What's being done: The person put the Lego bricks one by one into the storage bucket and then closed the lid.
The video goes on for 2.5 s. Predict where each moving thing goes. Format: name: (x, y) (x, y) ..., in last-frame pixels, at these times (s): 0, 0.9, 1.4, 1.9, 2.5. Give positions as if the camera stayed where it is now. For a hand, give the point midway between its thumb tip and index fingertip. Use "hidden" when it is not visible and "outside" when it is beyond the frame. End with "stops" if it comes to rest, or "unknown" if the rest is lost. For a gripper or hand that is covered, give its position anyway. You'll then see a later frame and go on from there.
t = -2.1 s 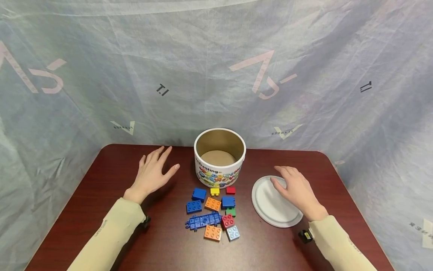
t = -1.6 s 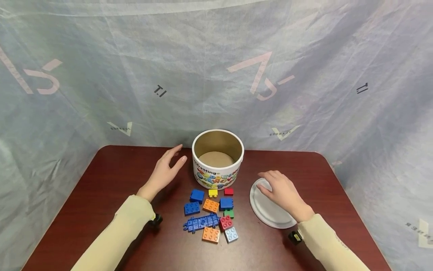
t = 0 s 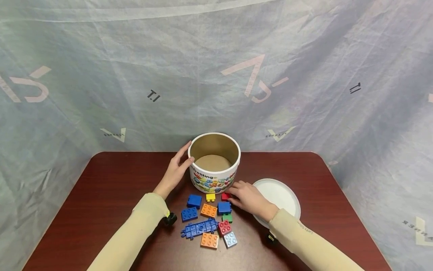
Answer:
small red brick: (226, 196) (237, 191) (247, 180) (249, 163) (238, 152)
right hand: (227, 197) (238, 192) (250, 183) (252, 166) (239, 156)

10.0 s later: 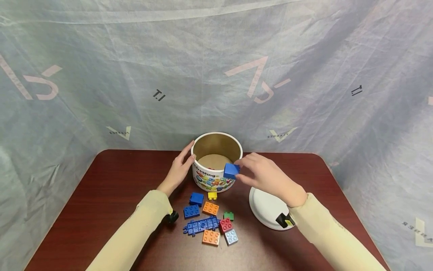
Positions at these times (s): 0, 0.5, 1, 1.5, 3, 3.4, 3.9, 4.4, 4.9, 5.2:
blue square brick: (231, 171) (223, 162) (218, 156) (218, 154) (216, 155) (229, 165) stops
right hand: (236, 173) (228, 163) (222, 157) (221, 154) (219, 155) (222, 155) (228, 159) (236, 172) (242, 191) (241, 199)

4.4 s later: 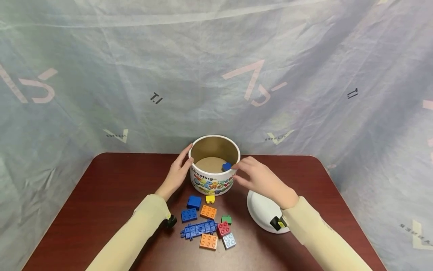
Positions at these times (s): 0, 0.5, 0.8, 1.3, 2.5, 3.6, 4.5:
small green brick: (227, 220) (227, 220) (227, 220) (227, 220) (226, 220) (235, 198) (235, 159)
right hand: (233, 175) (240, 194) (238, 202) (232, 217) (229, 222) (237, 200) (238, 161)

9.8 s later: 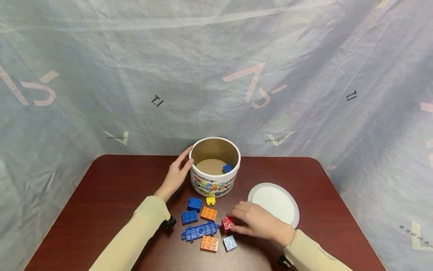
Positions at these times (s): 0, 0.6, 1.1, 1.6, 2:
red square brick: (228, 224) (232, 200) (232, 175) (231, 159) (228, 157)
right hand: (230, 225) (234, 201) (235, 177) (234, 160) (230, 158)

